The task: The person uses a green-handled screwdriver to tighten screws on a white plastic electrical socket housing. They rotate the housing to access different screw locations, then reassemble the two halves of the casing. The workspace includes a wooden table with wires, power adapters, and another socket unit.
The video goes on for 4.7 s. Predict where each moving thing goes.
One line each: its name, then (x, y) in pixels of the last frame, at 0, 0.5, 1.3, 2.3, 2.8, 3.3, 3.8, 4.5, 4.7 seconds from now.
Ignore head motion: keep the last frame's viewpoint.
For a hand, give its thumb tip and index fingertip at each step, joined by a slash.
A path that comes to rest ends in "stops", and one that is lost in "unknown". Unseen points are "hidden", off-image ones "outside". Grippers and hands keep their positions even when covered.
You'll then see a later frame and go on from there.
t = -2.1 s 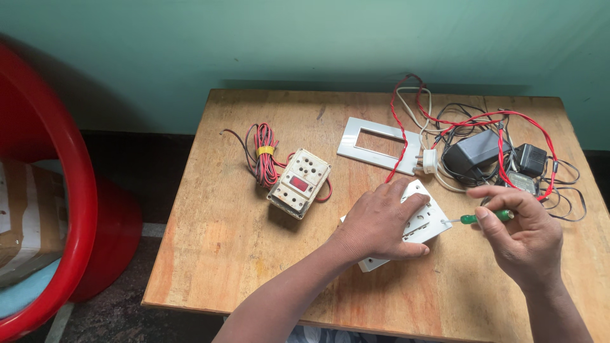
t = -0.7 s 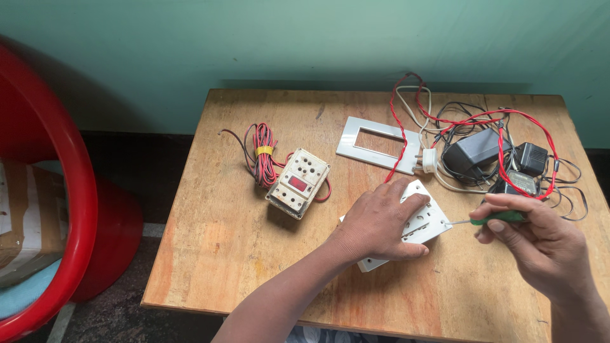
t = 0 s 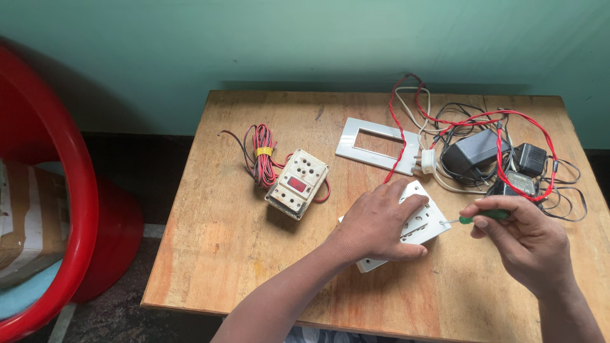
green-handled screwdriver: (478, 217) (477, 220) (480, 226) (480, 221) (477, 219) (480, 220) (475, 220) (479, 222) (467, 221)
right hand: (484, 221)/(482, 204) (480, 223)/(480, 208) (492, 235)/(484, 219) (484, 224)/(488, 211) (494, 228)/(491, 215) (484, 223)/(487, 204) (473, 219)/(482, 211) (490, 227)/(483, 210) (468, 228)/(465, 211)

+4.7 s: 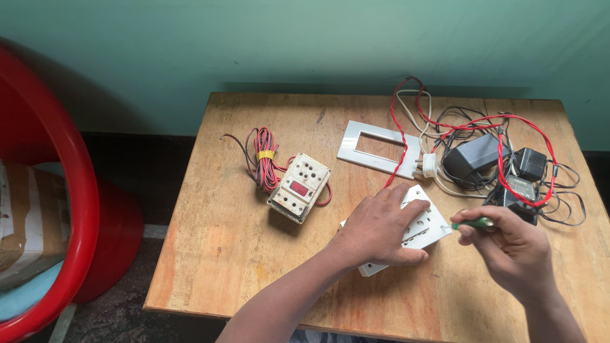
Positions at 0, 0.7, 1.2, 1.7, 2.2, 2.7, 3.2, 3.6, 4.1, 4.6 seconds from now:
green-handled screwdriver: (469, 224) (477, 215) (477, 215) (478, 219) (478, 220) (477, 218) (480, 222) (475, 221) (495, 224) (478, 227)
right hand: (470, 231)/(468, 214) (486, 218)/(475, 199) (483, 214)/(489, 203) (479, 222)/(483, 210) (476, 219)/(483, 212) (480, 221)/(481, 208) (492, 230)/(485, 207) (474, 225)/(478, 212) (500, 221)/(513, 215) (474, 228)/(486, 218)

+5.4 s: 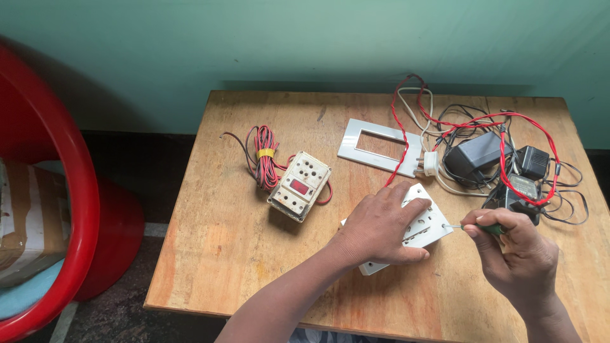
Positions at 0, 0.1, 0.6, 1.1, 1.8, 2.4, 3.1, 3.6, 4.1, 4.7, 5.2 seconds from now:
green-handled screwdriver: (477, 228) (478, 227) (477, 224) (479, 222) (473, 223) (479, 220) (483, 221) (491, 220) (482, 221) stops
right hand: (470, 229)/(484, 219) (473, 228)/(486, 219) (473, 224)/(486, 216) (477, 220)/(489, 215) (466, 222)/(475, 213) (482, 225)/(480, 211) (484, 223)/(480, 210) (486, 216)/(492, 212) (480, 224)/(481, 210) (466, 225)/(475, 211) (473, 229)/(473, 211)

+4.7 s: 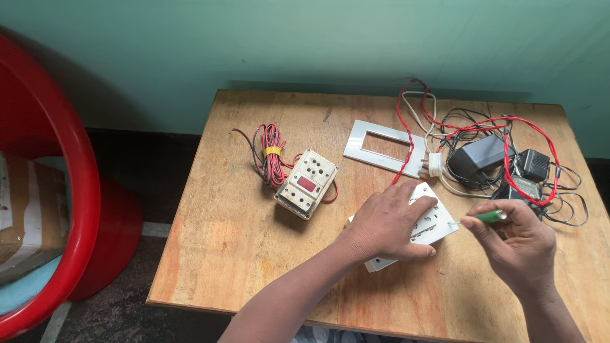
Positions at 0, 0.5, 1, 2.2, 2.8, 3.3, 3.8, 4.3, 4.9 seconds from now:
green-handled screwdriver: (480, 218) (483, 219) (478, 220) (479, 222) (483, 222) (488, 222) (491, 221) (489, 225) (508, 214)
white plastic socket housing: (405, 227) (405, 228) (403, 227) (403, 228) (405, 228) (404, 227) (404, 228) (407, 230) (422, 228)
left hand: (431, 254)/(431, 200) (429, 255)/(430, 200) (428, 255)/(429, 201) (428, 256)/(429, 202) (429, 256)/(430, 202) (429, 255)/(431, 201) (431, 255)/(431, 201) (417, 225)/(404, 176) (421, 223)/(429, 188)
right hand: (470, 222)/(479, 209) (476, 226)/(477, 208) (470, 225)/(469, 210) (472, 229)/(471, 214) (476, 225)/(474, 211) (484, 223)/(488, 214) (486, 219)/(487, 213) (477, 225)/(479, 217) (498, 211)/(499, 205)

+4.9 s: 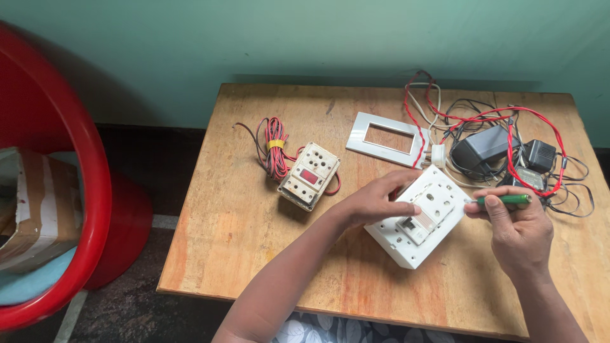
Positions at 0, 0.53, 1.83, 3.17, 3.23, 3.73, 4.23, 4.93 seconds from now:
green-handled screwdriver: (499, 200) (505, 201) (504, 206) (475, 217) (471, 218) (465, 250) (465, 250) hidden
white plastic socket housing: (417, 217) (425, 217) (426, 220) (418, 227) (417, 227) (416, 231) (416, 223) (428, 209)
white rectangular cover frame: (388, 140) (388, 140) (388, 140) (388, 140) (388, 140) (382, 147) (402, 114) (459, 221)
left hand: (416, 212)/(424, 178) (417, 199)/(419, 173) (423, 213)/(427, 165) (419, 212)/(422, 178) (419, 211)/(421, 178) (418, 209)/(418, 179) (412, 202)/(409, 175) (419, 202)/(418, 167)
right hand: (492, 199)/(493, 192) (497, 201)/(500, 193) (497, 207)/(501, 198) (470, 214)/(475, 201) (466, 219)/(474, 202) (371, 168)/(359, 118) (390, 139)/(408, 66) (466, 216)/(465, 186)

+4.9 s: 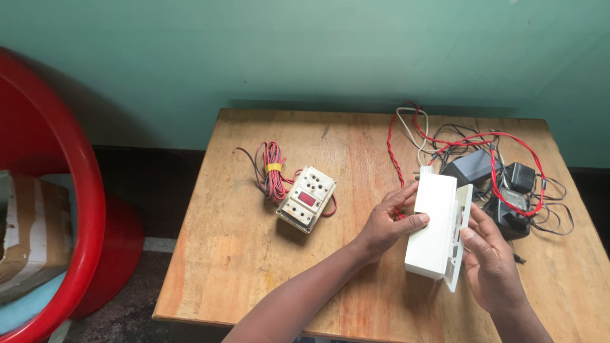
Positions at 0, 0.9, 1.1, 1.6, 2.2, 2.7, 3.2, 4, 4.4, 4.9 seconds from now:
white plastic socket housing: (432, 226) (431, 230) (430, 230) (427, 232) (422, 225) (405, 213) (404, 214) (405, 210) (405, 208) (402, 179)
white rectangular cover frame: (459, 237) (451, 237) (450, 238) (449, 238) (454, 237) (446, 245) (443, 242) (439, 238) (440, 236) (441, 243)
left hand: (423, 219)/(420, 184) (431, 242)/(421, 175) (429, 243)/(420, 175) (429, 245)/(421, 177) (421, 227)/(418, 177) (395, 209)/(412, 180) (392, 202)/(416, 187) (391, 199)/(415, 195) (391, 197)/(416, 192) (387, 170)/(407, 164)
right hand: (468, 232)/(465, 203) (458, 234)/(459, 201) (453, 245)/(462, 202) (447, 252)/(461, 201) (453, 246)/(460, 203) (469, 251)/(447, 209) (469, 248)/(451, 208) (461, 243)/(445, 207) (461, 240)/(445, 207) (463, 244)/(449, 209)

